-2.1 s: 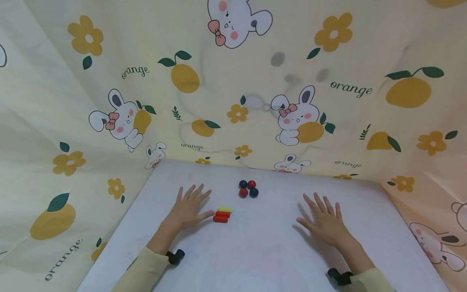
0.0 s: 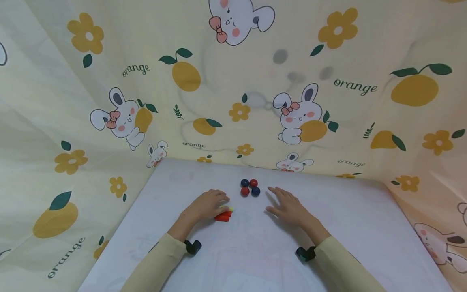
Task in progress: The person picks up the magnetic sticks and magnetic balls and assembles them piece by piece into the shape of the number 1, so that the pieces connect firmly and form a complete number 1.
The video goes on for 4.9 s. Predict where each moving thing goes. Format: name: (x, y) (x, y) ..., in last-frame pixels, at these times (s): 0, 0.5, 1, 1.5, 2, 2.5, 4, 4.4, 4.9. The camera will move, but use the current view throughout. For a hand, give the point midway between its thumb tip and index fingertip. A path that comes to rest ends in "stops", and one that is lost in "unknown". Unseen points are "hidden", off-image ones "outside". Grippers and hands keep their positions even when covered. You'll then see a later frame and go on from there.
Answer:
yellow magnetic stick: (230, 209) (230, 209) (230, 208) (230, 208) (231, 205) (234, 204) (260, 211) (262, 215) (265, 217)
blue magnetic ball: (255, 191) (255, 191) (255, 191) (255, 191) (256, 191) (257, 192) (270, 201) stops
left hand: (233, 205) (233, 207) (234, 207) (234, 206) (236, 205) (240, 205) (263, 214) (266, 216) (270, 218)

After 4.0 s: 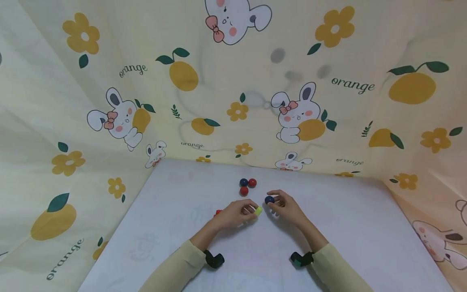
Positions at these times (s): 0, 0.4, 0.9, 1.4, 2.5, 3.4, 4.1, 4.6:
yellow magnetic stick: (258, 211) (260, 214) (264, 216) (266, 216) (266, 215) stops
left hand: (262, 213) (264, 215) (269, 217) (270, 216) (270, 213) (267, 213) (250, 194) (249, 191)

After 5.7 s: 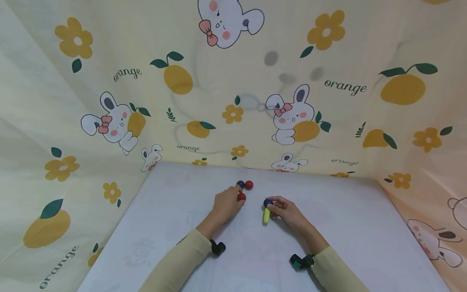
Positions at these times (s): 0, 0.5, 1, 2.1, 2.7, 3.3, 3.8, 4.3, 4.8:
red magnetic ball: (242, 197) (244, 199) (247, 205) (256, 226) (261, 228) (264, 227) (264, 227) (263, 226) (261, 224)
left hand: (247, 198) (249, 200) (251, 205) (261, 226) (265, 228) (269, 228) (268, 227) stops

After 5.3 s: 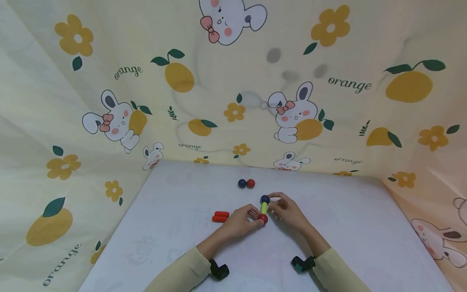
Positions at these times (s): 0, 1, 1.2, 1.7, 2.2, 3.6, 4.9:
yellow magnetic stick: (264, 208) (265, 203) (265, 202) (265, 201) (266, 198) (267, 195) (268, 195)
blue magnetic ball: (265, 200) (266, 195) (267, 195) (267, 194) (267, 192) stops
red magnetic ball: (263, 218) (264, 212) (264, 212) (264, 210) (264, 208) stops
red magnetic stick: (222, 214) (222, 214) (222, 214) (222, 214) (222, 214) (224, 214) (230, 206)
left hand: (266, 219) (267, 213) (267, 212) (266, 211) (259, 209) (229, 212) (235, 206)
right hand: (273, 201) (271, 210) (271, 210) (269, 210) (269, 207) stops

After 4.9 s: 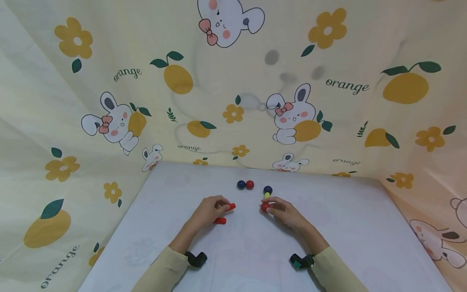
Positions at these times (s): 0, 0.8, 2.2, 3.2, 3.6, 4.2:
red magnetic stick: (229, 208) (247, 212) (262, 222) stops
left hand: (235, 207) (251, 213) (267, 221) (269, 219) stops

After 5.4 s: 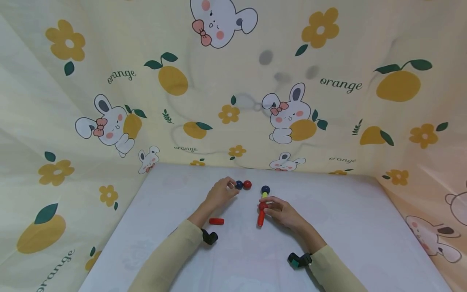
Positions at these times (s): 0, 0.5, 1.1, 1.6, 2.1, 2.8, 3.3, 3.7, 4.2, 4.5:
blue magnetic ball: (239, 185) (238, 185) (238, 186) (235, 189) (235, 190) (243, 205) (247, 214) (248, 220) (250, 225) (253, 228)
left hand: (242, 188) (244, 185) (244, 186) (240, 189) (241, 191) (250, 205) (253, 215) (254, 220) (255, 226) (257, 229)

